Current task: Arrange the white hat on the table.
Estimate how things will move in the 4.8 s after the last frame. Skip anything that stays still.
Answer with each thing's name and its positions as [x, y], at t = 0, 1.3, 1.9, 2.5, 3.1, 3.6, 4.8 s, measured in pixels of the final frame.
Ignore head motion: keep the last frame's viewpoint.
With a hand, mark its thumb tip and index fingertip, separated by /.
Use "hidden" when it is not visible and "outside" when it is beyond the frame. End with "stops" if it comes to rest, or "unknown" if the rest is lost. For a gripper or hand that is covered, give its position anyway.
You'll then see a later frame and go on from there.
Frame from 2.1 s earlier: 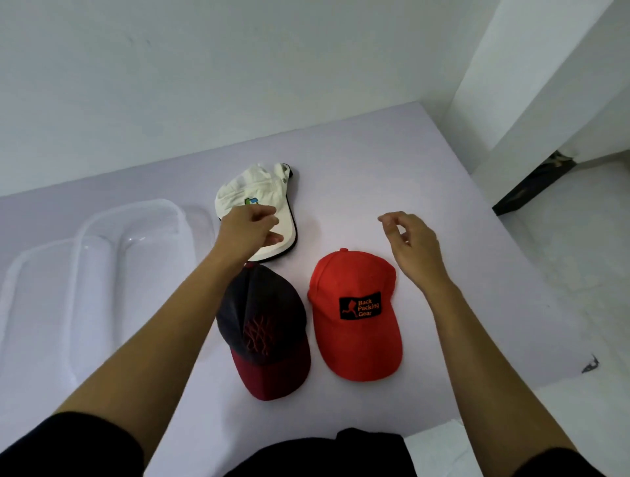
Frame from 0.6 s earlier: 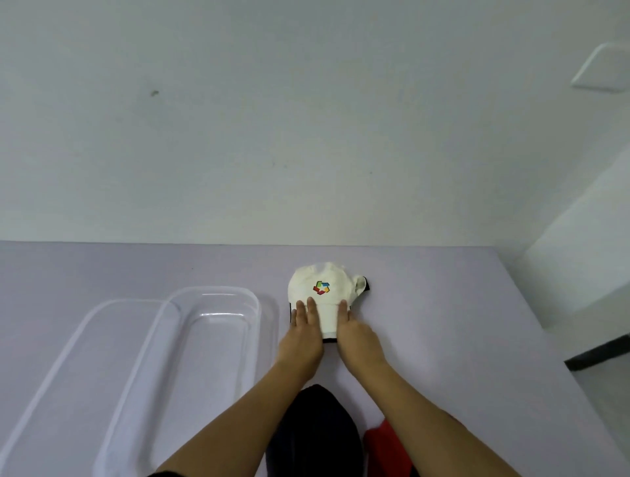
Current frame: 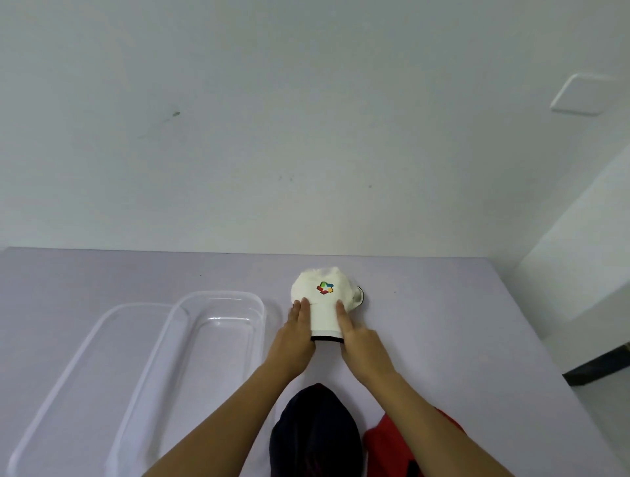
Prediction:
white cap with colorful logo: [326, 302] [328, 312] [308, 325] [322, 320] [323, 309] [322, 343] [324, 343]
left hand: [305, 332]/[301, 295] [293, 318]/[281, 266] [319, 275]/[317, 286] [324, 256]/[317, 241] [300, 311]/[314, 307] [296, 334]/[305, 343] [311, 304]/[310, 312]
right hand: [343, 337]/[341, 294] [359, 351]/[341, 301] [344, 337]/[356, 291] [352, 295]/[321, 298] [348, 299]/[331, 307] [340, 329]/[340, 332] [327, 312]/[332, 307]

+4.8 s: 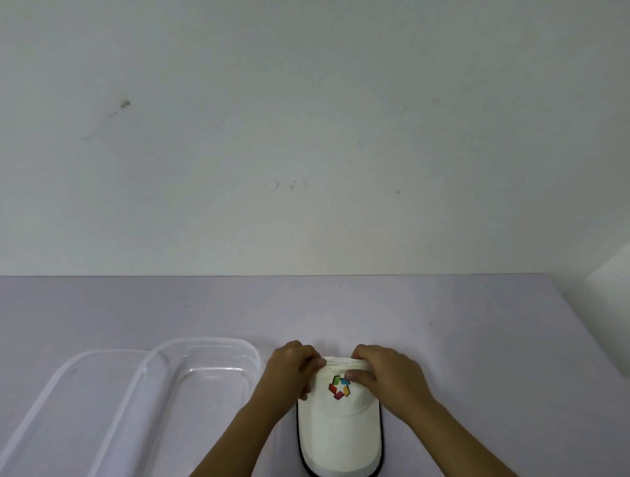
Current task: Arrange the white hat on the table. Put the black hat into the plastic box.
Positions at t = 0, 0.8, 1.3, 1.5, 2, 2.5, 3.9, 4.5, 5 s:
white cap with colorful logo: [340, 415] [337, 419] [335, 414] [332, 414] [331, 403] stops
left hand: [321, 355]/[320, 363] [328, 364]/[324, 363] [310, 352]/[307, 364] [306, 355]/[303, 361] [296, 359]/[288, 335] outside outside outside/[149, 452] outside
right hand: [343, 367]/[350, 357] [343, 374]/[352, 368] [357, 362]/[365, 374] [358, 360]/[364, 368] [369, 366]/[378, 343] outside outside/[205, 447] outside/[218, 441] outside

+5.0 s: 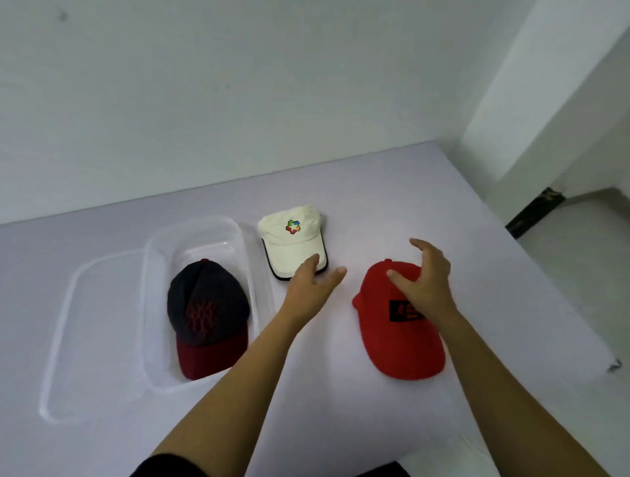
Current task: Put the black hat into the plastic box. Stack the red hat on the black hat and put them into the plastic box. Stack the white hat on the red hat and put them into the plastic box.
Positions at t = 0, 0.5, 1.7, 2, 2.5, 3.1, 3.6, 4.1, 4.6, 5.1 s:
white cap with colorful logo: [293, 241] [293, 241] [293, 241] [293, 241] [293, 241] [293, 241] [293, 241] [293, 241] [297, 246] [248, 198]
black cap with maroon brim: [208, 318] [208, 318] [199, 321] [206, 318] [205, 320] [183, 319] [193, 316] [203, 313] stops
red cap with black patch: [398, 319] [401, 319] [78, 212] [82, 196] [98, 197] [172, 256] [164, 250] [163, 229] stops
left hand: [345, 269]/[319, 253] [398, 292]/[394, 283] [62, 196]/[65, 166] [73, 190]/[75, 168] [97, 196]/[97, 176] [178, 275]/[187, 265] [161, 259]/[162, 251] [180, 231]/[171, 213] [287, 232]/[278, 221] [230, 181]/[232, 163]
right hand: [387, 272]/[410, 242] [412, 314]/[423, 283] [198, 311]/[222, 254] [183, 299]/[225, 251] [189, 293]/[202, 279] [172, 308]/[179, 276] [184, 291]/[204, 254] [235, 241]/[258, 213] [275, 261]/[319, 227] [260, 230]/[310, 203]

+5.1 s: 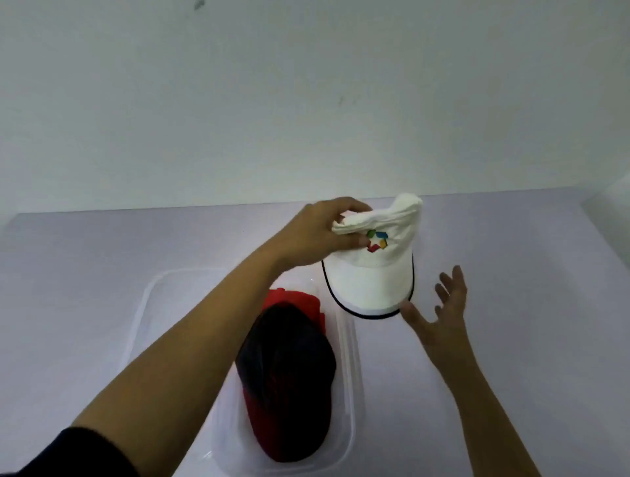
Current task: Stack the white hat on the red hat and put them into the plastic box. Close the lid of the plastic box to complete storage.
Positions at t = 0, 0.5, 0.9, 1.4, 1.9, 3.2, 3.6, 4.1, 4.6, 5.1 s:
white cap with colorful logo: [374, 258] [245, 232] [256, 244] [286, 292] [285, 281] [276, 275] stops
black cap with maroon brim: [286, 379] [283, 378] [274, 387] [281, 391] [285, 382] [280, 379] stops
red cap with black patch: [298, 300] [298, 300] [237, 327] [255, 327] [270, 299] stops
clear plastic lid: [169, 305] [169, 305] [169, 305] [169, 305] [169, 305] [169, 305] [169, 305] [150, 387] [47, 345] [253, 375]
left hand: [362, 238]/[366, 214] [228, 215]/[237, 179] [241, 243]/[255, 222] [273, 301]/[286, 295] [263, 278]/[269, 272] [261, 336]/[257, 310] [207, 339]/[179, 311] [151, 383]/[97, 395] [54, 355]/outside [223, 327]/[206, 312]
right hand: [393, 311]/[438, 267] [280, 370]/[297, 283] [274, 406]/[271, 302] [276, 412]/[285, 302] [302, 273]/[306, 270] [278, 346]/[293, 310] [298, 373]/[321, 332] [332, 411]/[346, 365] [310, 366]/[336, 329] [315, 337]/[341, 304]

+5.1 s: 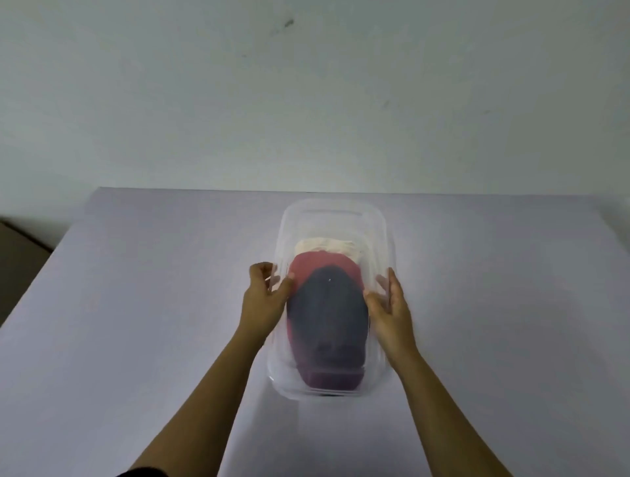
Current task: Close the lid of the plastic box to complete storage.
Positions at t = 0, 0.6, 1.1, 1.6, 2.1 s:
white cap with colorful logo: [328, 246] [328, 246] [328, 246] [326, 242] [337, 191]
black cap with maroon brim: [328, 326] [328, 326] [328, 326] [328, 328] [337, 258]
red cap with black patch: [324, 261] [324, 261] [324, 261] [322, 260] [333, 202]
clear plastic lid: [330, 295] [328, 302] [326, 297] [328, 304] [341, 231]
clear plastic box: [330, 315] [330, 315] [330, 315] [328, 317] [338, 251]
left hand: [294, 272]/[276, 263] [292, 288]/[283, 266] [292, 285]/[282, 263] [291, 327]/[264, 313] [306, 250]/[285, 245]
right hand: [366, 288]/[386, 266] [372, 289]/[381, 272] [371, 288]/[382, 269] [359, 343]/[382, 319] [365, 266]/[386, 249]

